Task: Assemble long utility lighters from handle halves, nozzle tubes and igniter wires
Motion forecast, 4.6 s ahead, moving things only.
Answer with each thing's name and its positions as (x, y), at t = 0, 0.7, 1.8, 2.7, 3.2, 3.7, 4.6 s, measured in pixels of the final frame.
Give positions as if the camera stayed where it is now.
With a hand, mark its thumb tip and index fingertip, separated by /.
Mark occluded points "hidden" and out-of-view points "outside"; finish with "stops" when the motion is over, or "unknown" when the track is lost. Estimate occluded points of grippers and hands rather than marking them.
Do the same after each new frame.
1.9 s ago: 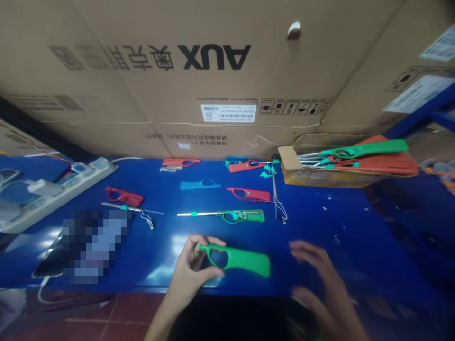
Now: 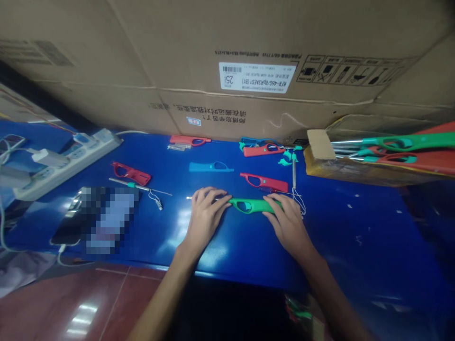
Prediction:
green handle half: (259, 206) (258, 204) (260, 205) (256, 204) (259, 204) (256, 214) (230, 253)
green lighter body with metal nozzle: (238, 203) (237, 201) (239, 202) (242, 202) (245, 203) (241, 211) (216, 225)
left hand: (230, 204)/(234, 197) (230, 204)/(233, 197) (233, 205)/(234, 199) (248, 214)/(245, 197) (249, 213)/(244, 196) (245, 223)/(244, 208) (224, 243)/(232, 235)
right hand: (265, 212)/(262, 197) (266, 211)/(261, 195) (268, 210)/(263, 195) (266, 211)/(261, 194) (252, 221)/(269, 191) (254, 222)/(260, 202) (220, 259)/(215, 253)

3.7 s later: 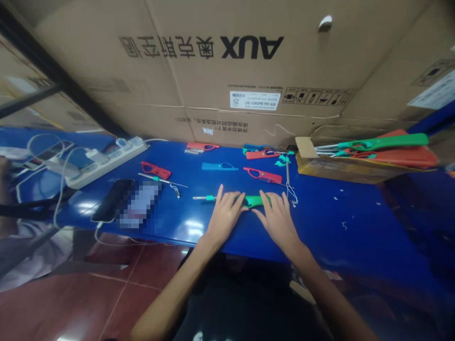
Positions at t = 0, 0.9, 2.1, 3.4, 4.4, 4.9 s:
green handle half: (256, 201) (235, 222) (222, 238) (239, 230) (235, 182) (239, 184)
green lighter body with metal nozzle: (244, 201) (223, 206) (218, 207) (242, 206) (240, 166) (247, 169)
left hand: (247, 208)/(246, 195) (231, 208)/(236, 209) (232, 208)/(231, 219) (249, 207)/(249, 208) (240, 169)/(250, 173) (245, 172)/(254, 178)
right hand: (254, 209)/(259, 193) (227, 228)/(222, 228) (215, 197)/(206, 195) (271, 182)/(270, 179) (279, 169)/(280, 168) unknown

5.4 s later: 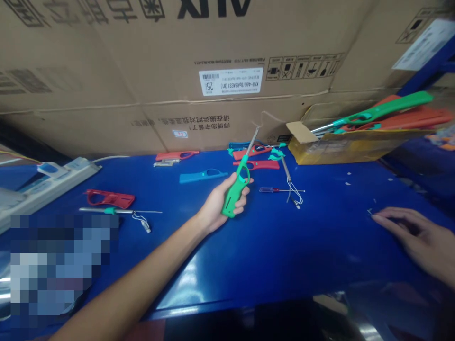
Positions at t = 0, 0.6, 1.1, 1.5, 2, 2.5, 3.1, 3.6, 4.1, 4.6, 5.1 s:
green handle half: (235, 192) (229, 191) (228, 190) (229, 191) (229, 192) (228, 192) (225, 189) (227, 186) (235, 188) (243, 196) (242, 195)
green lighter body with metal nozzle: (242, 171) (234, 165) (231, 166) (231, 167) (230, 167) (227, 167) (224, 165) (223, 162) (230, 164) (249, 167) (247, 168)
left hand: (240, 173)/(254, 182) (227, 166)/(247, 178) (226, 167)/(247, 173) (226, 166)/(247, 174) (226, 167)/(245, 175) (225, 167)/(243, 175) (224, 166)/(240, 174) (234, 172)/(243, 172) (247, 183)/(250, 180) (238, 178)/(261, 191) (239, 177)/(261, 191)
right hand: (377, 220)/(375, 219) (255, 188)/(244, 189) (246, 207)/(236, 206) (238, 211)/(232, 212) (234, 213)/(228, 213) (233, 213)/(229, 214) (233, 215)/(227, 210) (238, 211)/(230, 206) (264, 181)/(269, 176) (270, 187)/(261, 183) (274, 192)/(292, 165)

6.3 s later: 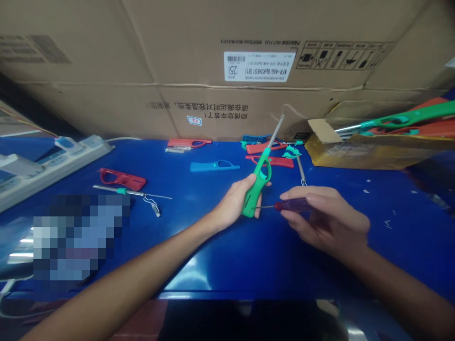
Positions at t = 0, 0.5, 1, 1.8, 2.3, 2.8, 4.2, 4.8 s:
green handle half: (255, 191) (255, 191) (254, 190) (238, 177) (221, 168) (223, 168) stops
green lighter body with metal nozzle: (263, 165) (263, 167) (262, 166) (237, 144) (211, 136) (214, 139) (220, 128) (217, 129)
small red-handled screwdriver: (279, 206) (283, 205) (278, 207) (283, 207) (269, 194) (270, 184) (263, 197) (268, 196)
left hand: (255, 172)/(272, 187) (256, 172)/(267, 199) (255, 172)/(270, 191) (236, 166)/(247, 186) (217, 154)/(228, 177) (216, 154)/(229, 177) (216, 150)/(241, 160) (213, 152)/(232, 173)
right hand: (279, 208)/(294, 192) (282, 210)/(305, 190) (279, 210)/(292, 195) (272, 216)/(281, 206) (268, 203)/(264, 191) (270, 192)/(266, 184) (268, 202)/(263, 196) (266, 203)/(266, 196)

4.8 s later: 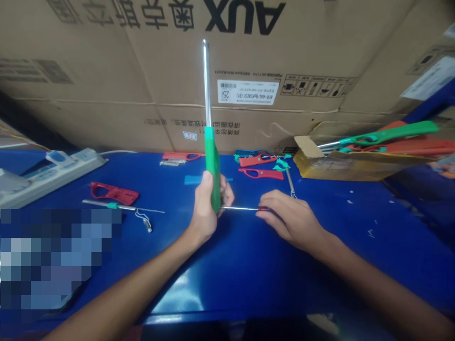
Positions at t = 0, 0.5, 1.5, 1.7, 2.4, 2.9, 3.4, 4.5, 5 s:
left hand: (207, 169)/(225, 188) (211, 170)/(227, 188) (224, 179)/(225, 198) (223, 176)/(227, 199) (222, 175)/(229, 196) (225, 177)/(230, 197) (222, 175)/(230, 196) (227, 176)/(233, 197) (222, 175)/(232, 197)
right hand: (257, 216)/(257, 210) (255, 214)/(256, 210) (258, 209)/(256, 204) (260, 211)/(257, 205) (255, 209)/(258, 207) (256, 206)/(257, 209) (255, 213)/(255, 210) (257, 208)/(252, 202) (255, 213)/(251, 207)

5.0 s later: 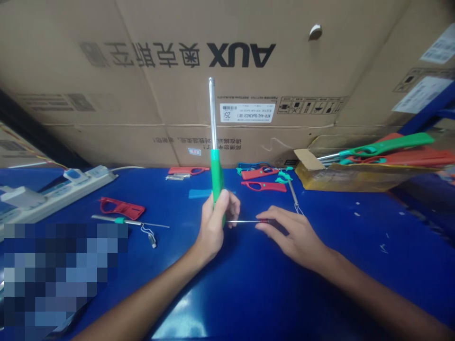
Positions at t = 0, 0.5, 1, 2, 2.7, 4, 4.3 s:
green handle half: (219, 188) (216, 187) (217, 187) (217, 189) (244, 208) (299, 194) (292, 196)
green lighter body with metal nozzle: (216, 164) (211, 165) (212, 162) (216, 162) (238, 182) (281, 177) (274, 183)
small red-handled screwdriver: (258, 222) (259, 224) (257, 228) (243, 230) (249, 195) stops
left hand: (226, 190)/(235, 210) (222, 189)/(236, 214) (224, 186)/(239, 212) (226, 189)/(227, 211) (247, 204)/(252, 216) (266, 228)/(273, 221) (266, 228)/(274, 220)
right hand: (258, 227)/(255, 220) (257, 233)/(254, 228) (256, 237)/(251, 228) (248, 225)/(239, 233) (265, 208)/(255, 192) (285, 192)/(288, 203) (282, 195)/(279, 199)

